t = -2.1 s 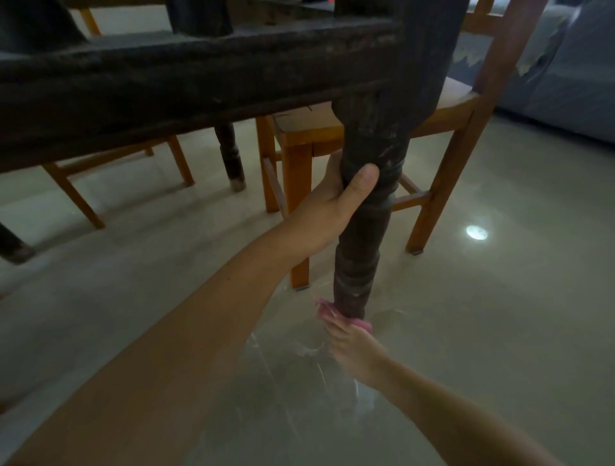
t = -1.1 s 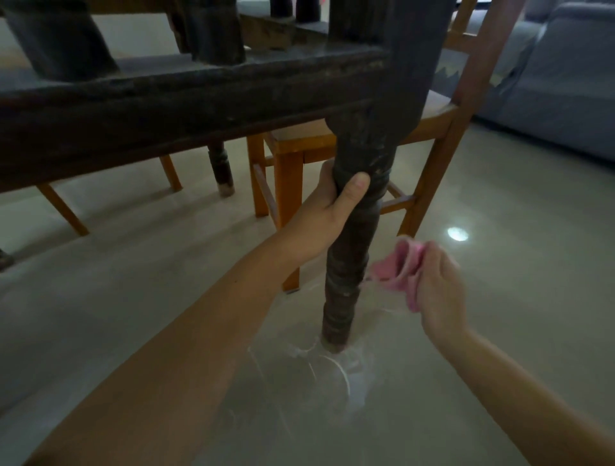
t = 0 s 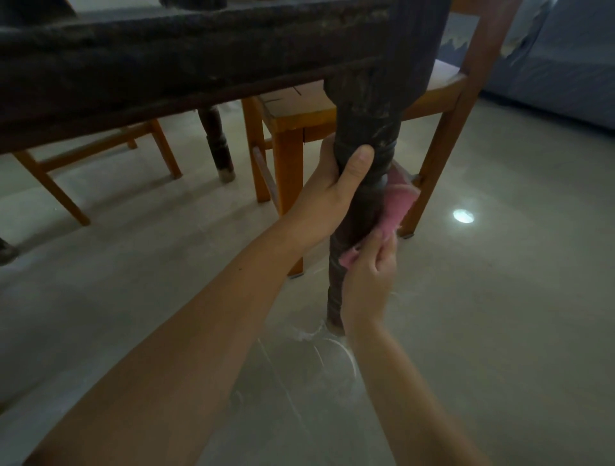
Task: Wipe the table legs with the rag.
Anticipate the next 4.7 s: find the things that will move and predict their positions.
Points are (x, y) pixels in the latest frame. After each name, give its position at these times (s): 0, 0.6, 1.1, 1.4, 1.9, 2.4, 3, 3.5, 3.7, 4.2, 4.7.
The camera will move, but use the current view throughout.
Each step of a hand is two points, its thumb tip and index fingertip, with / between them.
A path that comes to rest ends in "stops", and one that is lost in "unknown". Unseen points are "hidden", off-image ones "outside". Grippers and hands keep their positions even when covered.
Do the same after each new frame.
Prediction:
pink rag: (389, 213) (388, 281) outside hidden hidden hidden hidden hidden hidden outside outside
left hand: (364, 143)/(351, 123) (362, 174)/(346, 147) unknown
right hand: (377, 232)/(363, 226) (388, 284)/(379, 284) unknown

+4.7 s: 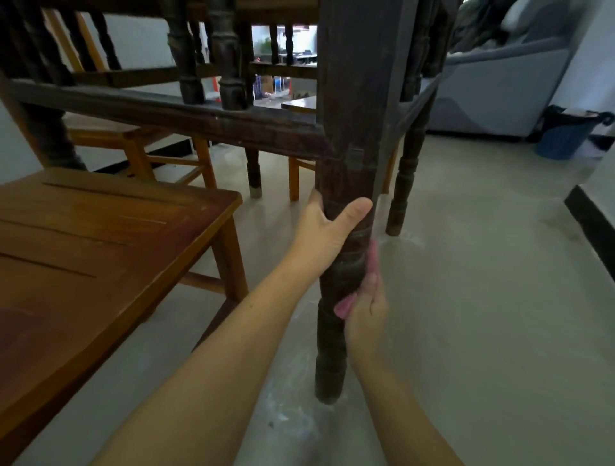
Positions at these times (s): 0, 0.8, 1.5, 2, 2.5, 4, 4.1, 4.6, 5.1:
pink rag: (357, 291) (349, 370) (320, 311) (312, 349) (315, 390) (376, 246) (361, 299) (380, 227) (363, 324)
right hand: (370, 271)/(368, 245) (358, 340)/(338, 352) (338, 353)/(326, 334) (325, 414)/(317, 399) (310, 392)/(310, 377) (369, 264)/(364, 242) (368, 295)/(358, 276) (365, 252)/(365, 229) (385, 302)/(367, 302)

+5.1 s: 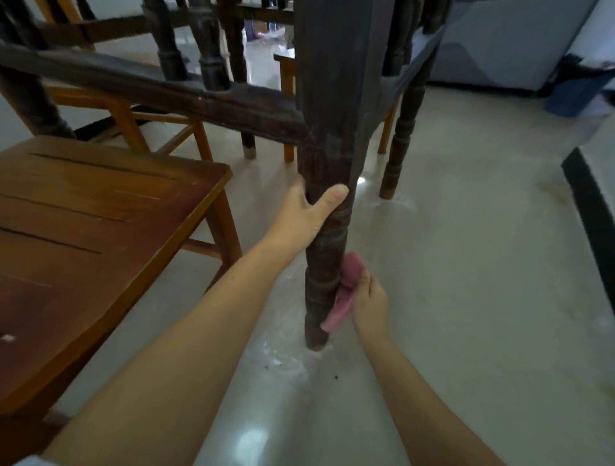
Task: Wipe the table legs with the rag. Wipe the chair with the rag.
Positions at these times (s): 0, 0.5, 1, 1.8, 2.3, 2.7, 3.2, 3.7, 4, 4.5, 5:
pink rag: (345, 288) (410, 211) hidden hidden hidden outside outside outside outside (5, 111) (76, 204)
left hand: (345, 181)/(328, 164) (168, 427)/(175, 389) unknown
right hand: (365, 270)/(350, 269) (392, 124)/(358, 208) unknown

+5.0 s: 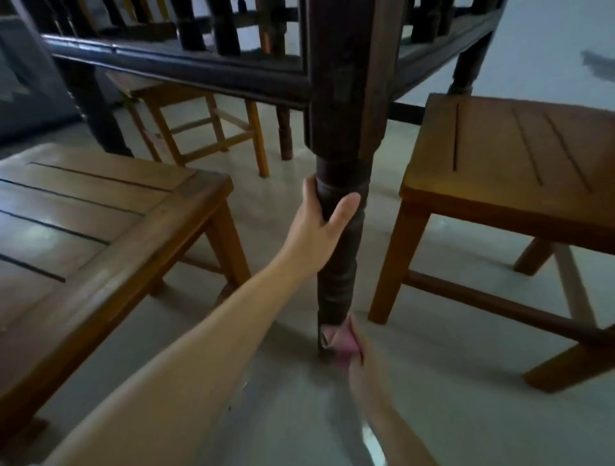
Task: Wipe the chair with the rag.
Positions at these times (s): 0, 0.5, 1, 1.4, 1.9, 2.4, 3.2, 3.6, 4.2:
pink rag: (342, 341) (352, 325) (338, 262) (308, 317) (311, 301) (345, 356) (358, 326) (341, 353) (340, 280)
left hand: (361, 190)/(336, 163) (357, 193)/(336, 166) (350, 192)/(343, 174) (351, 192)/(341, 167) (352, 194)/(334, 168) (348, 195)/(335, 168) (352, 194)/(336, 167) stops
right hand: (344, 340)/(336, 315) (346, 332)/(345, 315) (322, 278)/(326, 240) (321, 354)/(317, 330) (327, 324)/(318, 303) (334, 328)/(322, 326) (357, 329)/(351, 310) (335, 354)/(329, 339) (346, 281)/(362, 240)

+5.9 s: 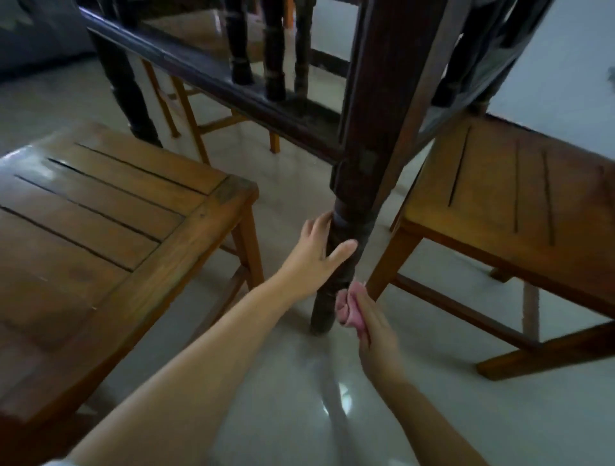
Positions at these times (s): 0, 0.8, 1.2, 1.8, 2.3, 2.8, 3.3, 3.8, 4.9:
pink rag: (350, 307) hidden hidden hidden hidden outside outside outside (131, 150)

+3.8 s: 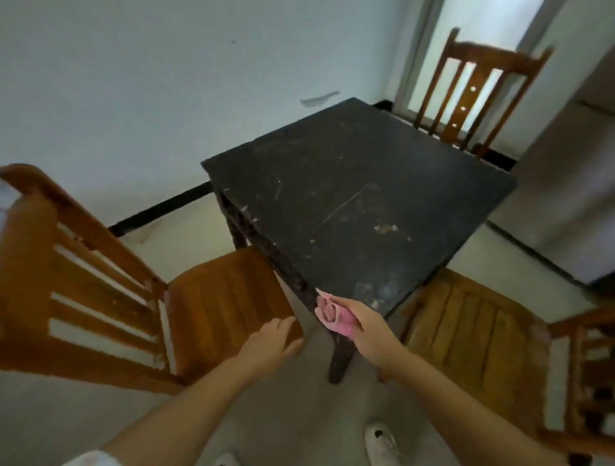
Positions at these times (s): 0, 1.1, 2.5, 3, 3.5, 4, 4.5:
pink rag: (335, 315) (334, 387) (332, 353) (330, 392) (346, 376) (349, 362) (340, 370)
left hand: (303, 338)/(295, 313) (355, 352)/(350, 326) stops
right hand: (347, 317)/(325, 295) (339, 380)/(334, 388) (327, 374)/(324, 358) (325, 396)/(324, 384) (341, 380)/(344, 370) (348, 367)/(348, 355) (328, 373)/(337, 364)

